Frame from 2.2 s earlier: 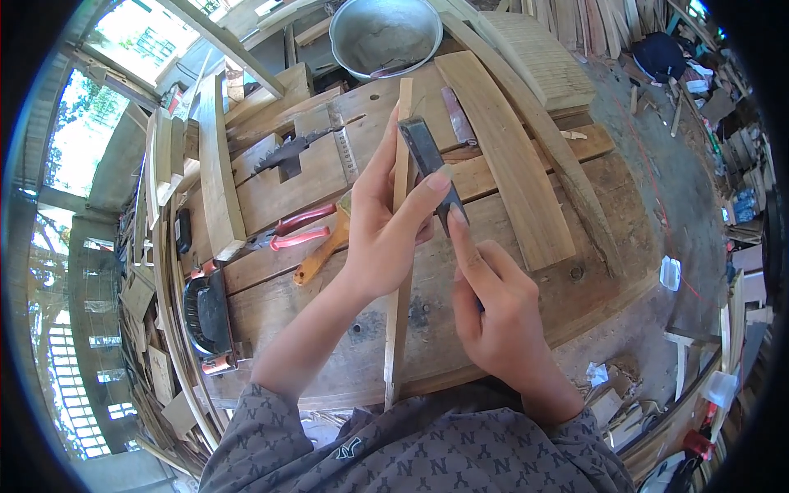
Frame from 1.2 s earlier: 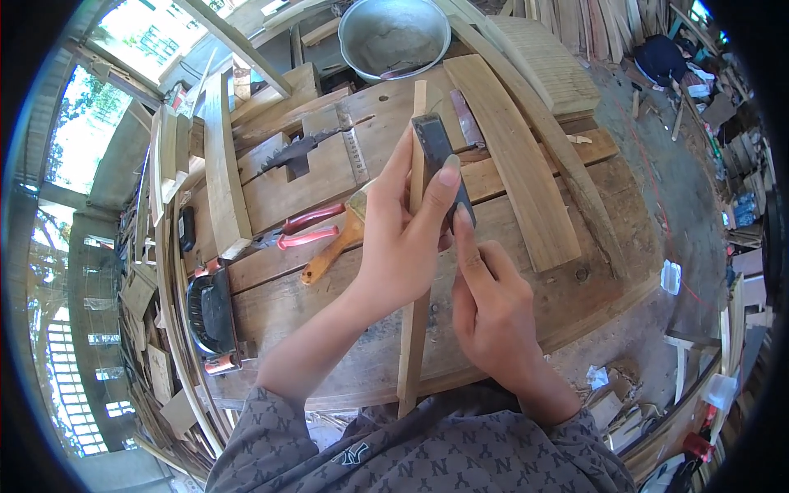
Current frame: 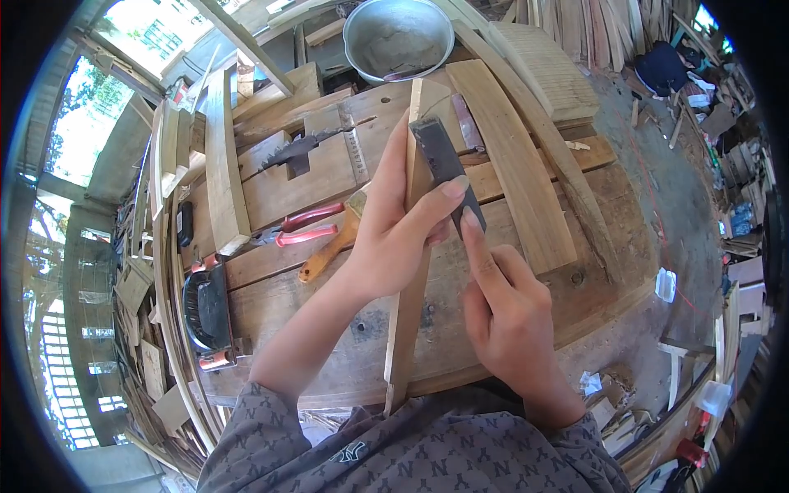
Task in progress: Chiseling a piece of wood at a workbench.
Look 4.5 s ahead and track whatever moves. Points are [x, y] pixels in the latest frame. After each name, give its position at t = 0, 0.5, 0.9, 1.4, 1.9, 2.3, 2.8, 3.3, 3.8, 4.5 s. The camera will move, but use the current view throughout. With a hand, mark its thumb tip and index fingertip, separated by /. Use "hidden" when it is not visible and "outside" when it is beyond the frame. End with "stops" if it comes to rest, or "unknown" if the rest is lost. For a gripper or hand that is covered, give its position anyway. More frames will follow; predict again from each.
long narrow wooden slat: [413, 253] [417, 256] [416, 259] [413, 261] [396, 259] [397, 262] [395, 267] [389, 269] [385, 239] [390, 247]
dark flat steel chisel: [450, 179] [452, 184] [450, 178] [446, 168] [433, 161] [429, 163] [426, 168] [426, 164] [439, 125] [434, 143]
left hand: [453, 187]/[423, 116] [457, 187]/[428, 136] [453, 178]/[437, 148] [449, 163]/[432, 145] [432, 149]/[429, 146] [428, 150]/[408, 124] [422, 149]/[410, 151] [423, 148]/[409, 150] [436, 117]/[439, 103] [420, 134]/[425, 98]
right hand: [480, 284]/[469, 216] [480, 289]/[468, 219] [463, 284]/[462, 212] [451, 269]/[453, 195] [447, 250]/[444, 182] [433, 256]/[438, 185] [428, 253]/[433, 189] [436, 247]/[437, 184] [446, 214]/[450, 140] [460, 228]/[451, 158]

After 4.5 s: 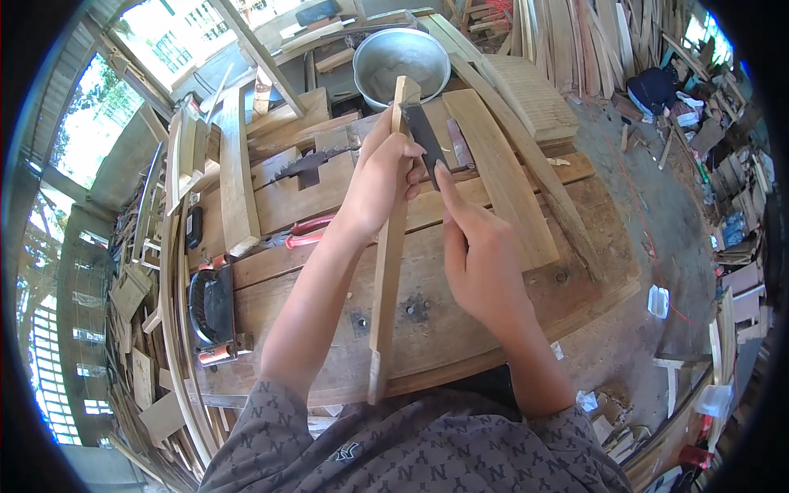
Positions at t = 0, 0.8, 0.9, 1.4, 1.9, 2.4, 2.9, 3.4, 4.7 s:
long narrow wooden slat: [391, 240] [392, 238] [395, 239] [396, 234] [404, 237] [402, 242] [403, 238] [407, 236] [410, 236]
dark flat steel chisel: [429, 152] [429, 155] [434, 156] [432, 157] [434, 161] [431, 154] [422, 153] [430, 161] [448, 177]
left hand: [418, 145]/[422, 117] [428, 149]/[422, 106] [430, 151]/[410, 100] [437, 149]/[401, 91] [434, 145]/[408, 99] [431, 144]/[413, 110] [424, 142]/[404, 93] [433, 150]/[426, 109] [447, 169]/[432, 103]
right hand: [450, 223]/[443, 163] [459, 240]/[443, 175] [463, 241]/[446, 177] [459, 245]/[446, 180] [451, 258]/[447, 183] [448, 246]/[441, 178] [434, 252]/[436, 175] [457, 256]/[444, 184] [473, 278]/[464, 197]

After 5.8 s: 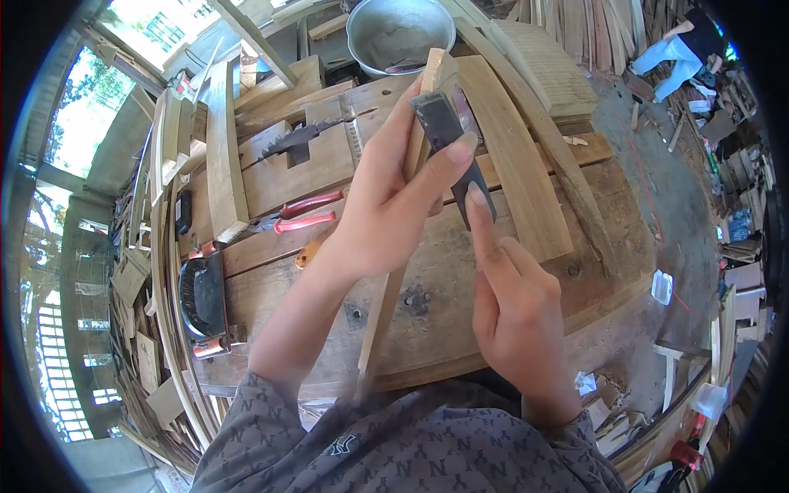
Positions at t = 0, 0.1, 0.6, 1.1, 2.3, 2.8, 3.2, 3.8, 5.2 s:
dark flat steel chisel: [456, 160] [456, 156] [442, 145] [436, 135] [457, 153] [443, 148] [435, 141] [428, 131] [421, 134]
left hand: [469, 149]/[457, 94] [467, 142]/[457, 96] [453, 126]/[455, 111] [443, 116]/[447, 106] [457, 134]/[450, 89] [440, 120]/[440, 127] [432, 117]/[433, 129] [424, 105]/[413, 135] [424, 116]/[431, 92]
right hand: [489, 274]/[473, 195] [474, 278]/[472, 190] [463, 263]/[456, 183] [446, 243]/[453, 158] [485, 260]/[470, 182] [469, 261]/[454, 181] [457, 247]/[444, 166] [446, 227]/[437, 149] [433, 244]/[439, 151]

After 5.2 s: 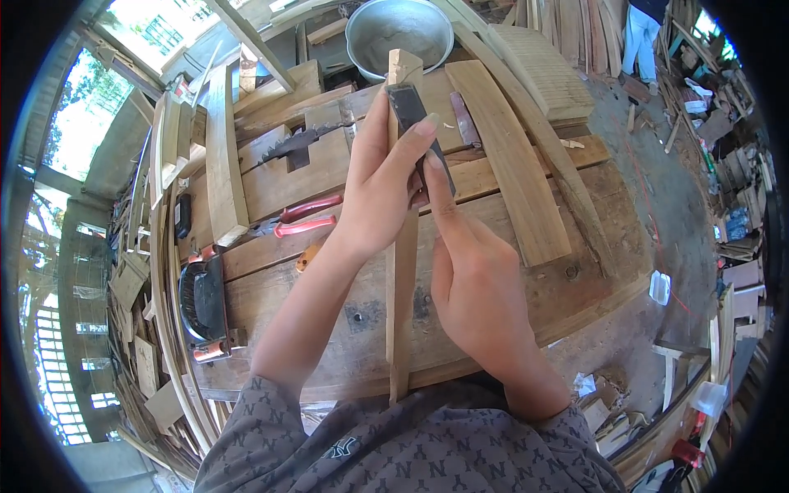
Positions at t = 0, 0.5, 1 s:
dark flat steel chisel: [422, 141] [423, 136] [412, 123]
left hand: [424, 123]/[431, 99] [419, 113]/[436, 118] [407, 107]/[424, 117]
right hand: [433, 248]/[439, 157] [435, 243]/[439, 150] [424, 226]/[427, 135]

